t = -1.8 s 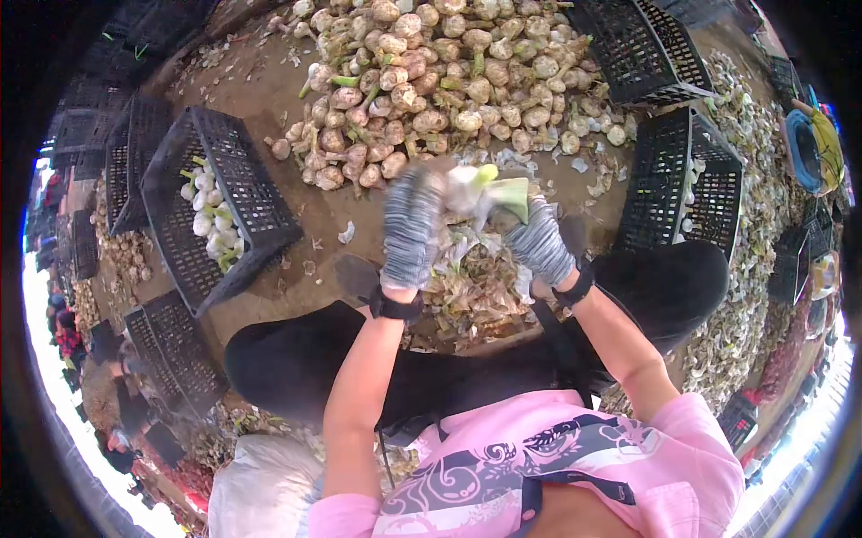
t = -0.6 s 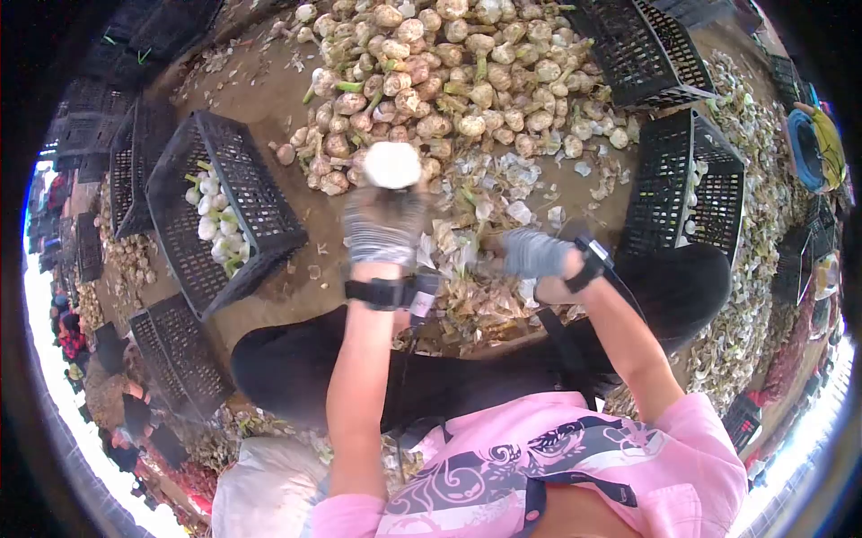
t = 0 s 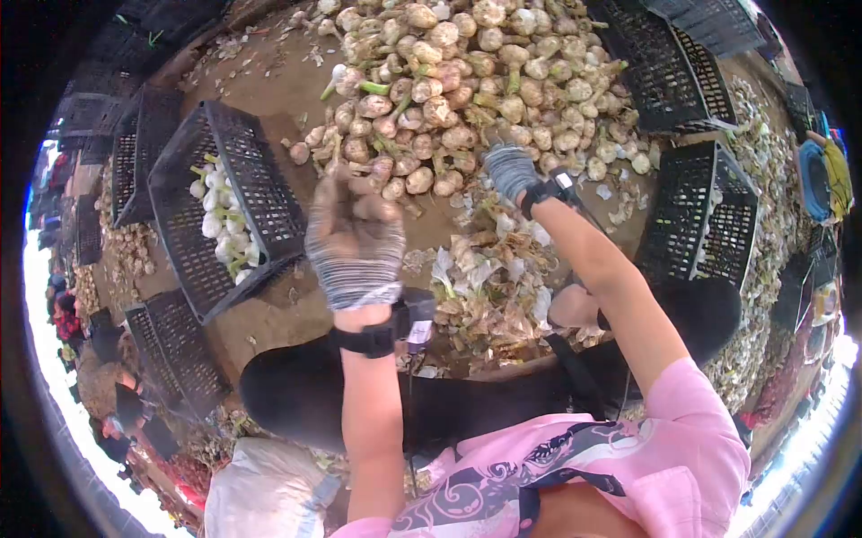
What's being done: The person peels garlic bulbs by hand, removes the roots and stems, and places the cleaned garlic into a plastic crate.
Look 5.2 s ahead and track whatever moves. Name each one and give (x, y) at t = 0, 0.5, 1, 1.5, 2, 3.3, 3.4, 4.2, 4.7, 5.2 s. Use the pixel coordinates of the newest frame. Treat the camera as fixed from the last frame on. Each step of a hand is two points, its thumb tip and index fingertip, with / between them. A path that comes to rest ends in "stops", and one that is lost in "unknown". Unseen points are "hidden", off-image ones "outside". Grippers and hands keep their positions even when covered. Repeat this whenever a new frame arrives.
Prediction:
garlic bulb with green stem: (496, 136) (485, 164) (500, 202) (498, 204) (492, 227) (505, 227) (494, 223) (742, 245) hidden hidden
garlic bulb with green stem: hidden hidden hidden hidden hidden hidden hidden hidden (556, 127) (509, 192)
left hand: (323, 185)/(339, 172) (476, 199)/(446, 171) (515, 233)/(487, 179) (481, 211)/(492, 190) (465, 191)/(481, 206) (486, 207)/(504, 195) (472, 204)/(494, 191) (535, 234)/(542, 223) (506, 218)/(515, 213) (520, 223)/(493, 174)
right hand: (492, 157)/(492, 150) (499, 158)/(484, 153) (517, 195)/(515, 179) (527, 216)/(526, 207) (523, 232)/(514, 219) (580, 228)/(555, 205) (573, 246)/(544, 232) (716, 225)/(700, 181) (555, 142)/(558, 144) (539, 190)/(529, 179)

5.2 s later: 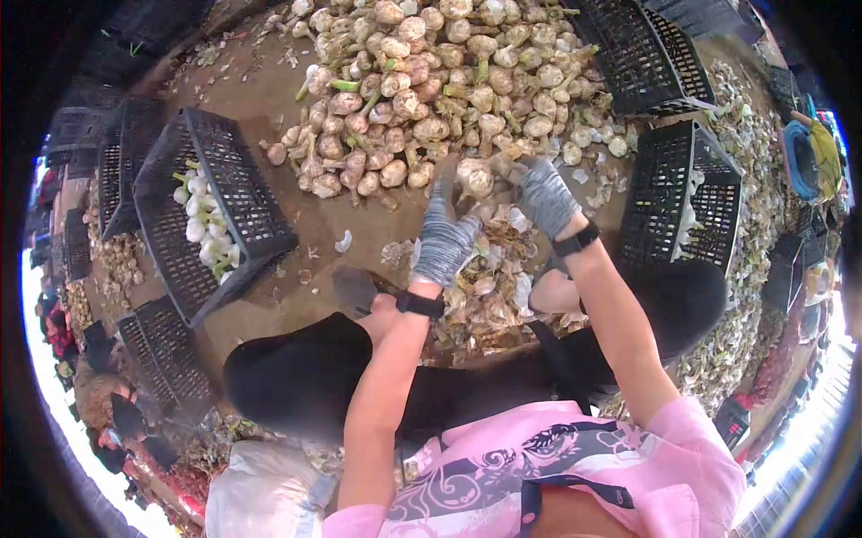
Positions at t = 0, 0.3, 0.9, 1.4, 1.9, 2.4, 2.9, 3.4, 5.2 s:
garlic bulb with green stem: (474, 176) (474, 185) (476, 210) (487, 218) (486, 213) (490, 207) (474, 194) (464, 202) hidden
left hand: (486, 206)/(457, 160) (482, 208)/(461, 167) (451, 192)/(438, 179) (480, 211)/(477, 198) (476, 206)/(465, 198) (459, 212)/(456, 194) (445, 193)/(458, 184) (436, 195)/(441, 194) (357, 169)/(370, 162)
right hand: (504, 173)/(494, 163) (507, 193)/(499, 186) (509, 232)/(507, 208) (538, 213)/(519, 205) (499, 218)/(512, 197) (520, 217)/(516, 199) (520, 254)/(519, 212) (564, 199)/(540, 193) (530, 150)/(533, 145)

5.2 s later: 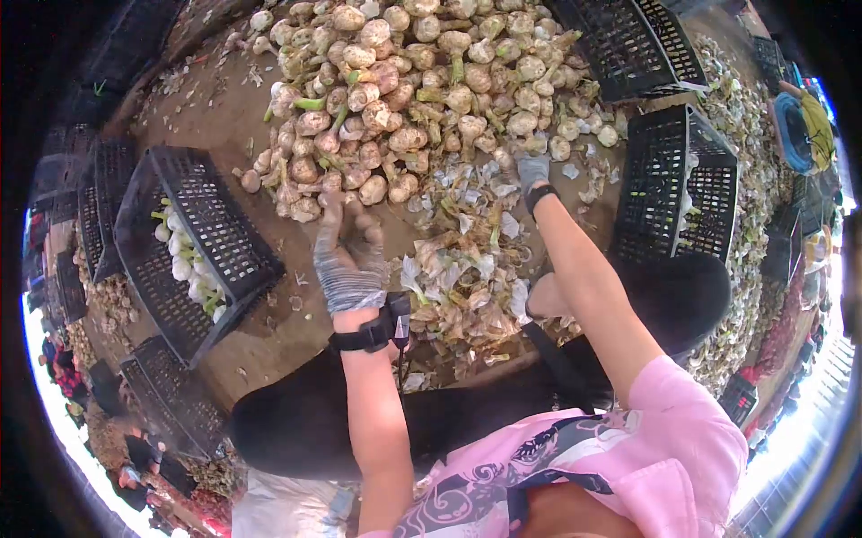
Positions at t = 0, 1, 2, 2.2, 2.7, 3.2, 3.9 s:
garlic bulb with green stem: (531, 144) (456, 265) (453, 244) (445, 256) (455, 271) (471, 276) (445, 253)
left hand: (327, 209)/(340, 196) (454, 304)/(443, 236) (469, 265)/(452, 228) (418, 228)/(447, 232) (465, 270)/(453, 243) (457, 301)/(465, 260) (426, 241)/(440, 229)
right hand: (515, 148)/(518, 142) (498, 249)/(491, 223) (489, 260)/(477, 245) (480, 283)/(475, 263) (495, 288)/(487, 262) (516, 254)/(496, 247) (491, 260)/(493, 247)

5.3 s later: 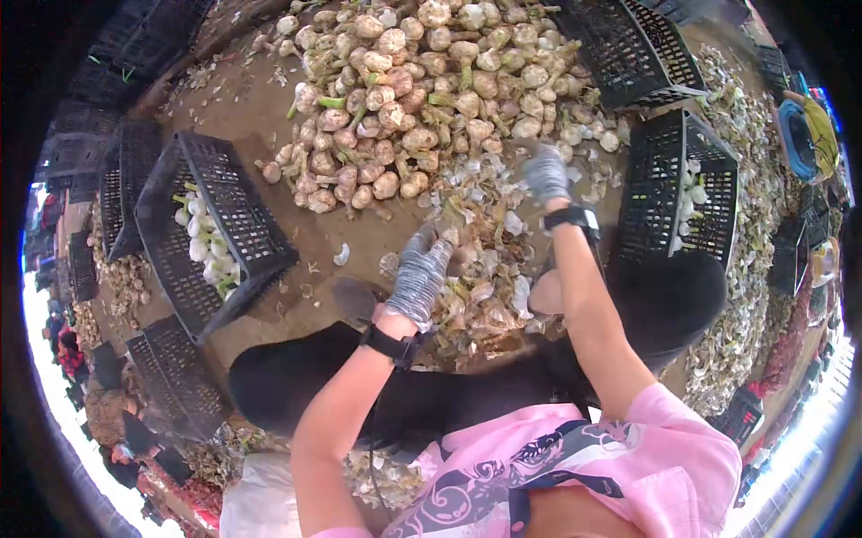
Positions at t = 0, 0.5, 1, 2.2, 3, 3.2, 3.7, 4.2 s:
garlic bulb with green stem: hidden (509, 126) (436, 200) (441, 227) (451, 232) (447, 223) (446, 218) (449, 207)
left hand: (453, 233)/(456, 227) (439, 225)/(440, 218) (453, 229)/(429, 183) (453, 224)/(438, 208) (428, 220)/(437, 200) (423, 214)/(427, 192) (414, 208)/(426, 190) (426, 208)/(425, 200)
right hand: (522, 158)/(518, 148) (493, 136)/(500, 139) (466, 196)/(465, 175) (478, 244)/(472, 215) (560, 193)/(536, 185) (512, 216)/(521, 179) (491, 273)/(488, 262) (480, 213)/(477, 207)

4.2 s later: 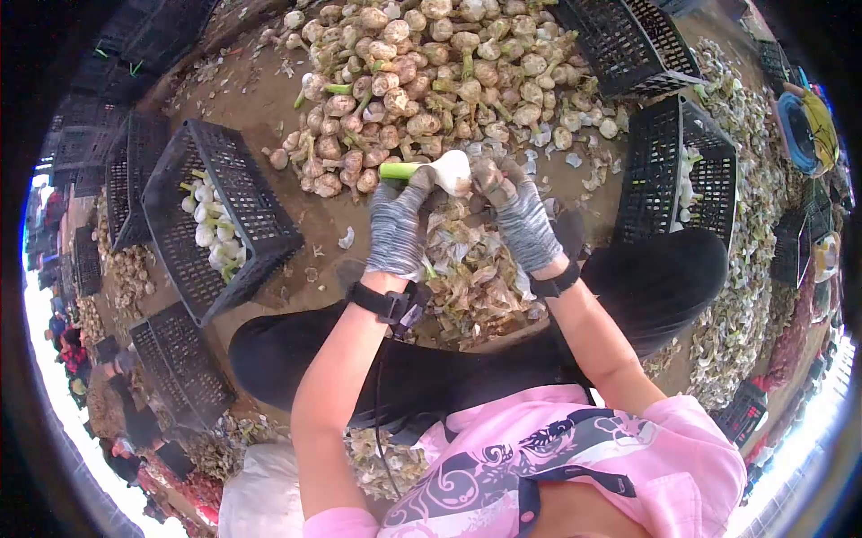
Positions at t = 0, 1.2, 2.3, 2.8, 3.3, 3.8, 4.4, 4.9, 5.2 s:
garlic bulb with green stem: (451, 172) (455, 191) hidden hidden hidden hidden hidden hidden hidden
garlic bulb with green stem: hidden hidden (555, 141) (442, 154) (469, 168) (452, 185) (464, 195) (480, 193) (486, 198)
left hand: (429, 172)/(428, 167) (429, 174)/(428, 178) (468, 207)/(464, 193) (451, 169)/(431, 143) (487, 190)/(462, 150) (428, 172)/(434, 168) (451, 167)/(454, 168) (474, 189)/(472, 168) (467, 189)/(471, 171)
right hand: (480, 176)/(478, 173) (466, 191)/(465, 174) (553, 156)/(559, 149) (477, 171)/(480, 144) (494, 163)/(489, 160) (482, 204)/(479, 191) (489, 207)/(483, 200) (521, 183)/(497, 173) (542, 157)/(515, 153)

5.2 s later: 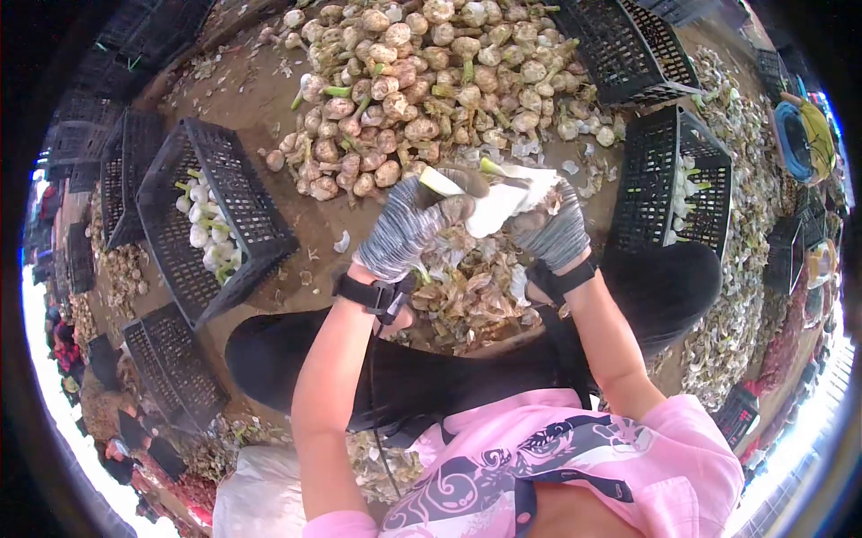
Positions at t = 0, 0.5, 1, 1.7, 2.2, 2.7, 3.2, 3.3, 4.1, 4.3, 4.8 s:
garlic bulb with green stem: (488, 210) (454, 173) (448, 182) (477, 201) (611, 158) hidden hidden hidden hidden hidden hidden
garlic bulb with pale stem: hidden hidden hidden hidden hidden (502, 140) (445, 179) (447, 174) (475, 187) (473, 191) (464, 189)
left hand: (470, 202)/(473, 183) (424, 169)/(443, 160) (425, 179)/(438, 174) (457, 186)/(457, 201) (483, 189)/(487, 196) (456, 197)/(458, 195) (455, 187)/(438, 166) (462, 187)/(444, 157) (472, 192)/(480, 167) (462, 191)/(472, 171) (441, 161)/(472, 190)
right hand: (543, 169)/(516, 164) (511, 205)/(512, 198) (537, 153)/(521, 145) (494, 206)/(496, 189) (630, 178)/(609, 155) (504, 142)/(508, 137) (465, 199)/(476, 165) (481, 191)/(484, 161) (506, 180)/(497, 171) (504, 182)/(499, 169) (494, 207)/(487, 192)

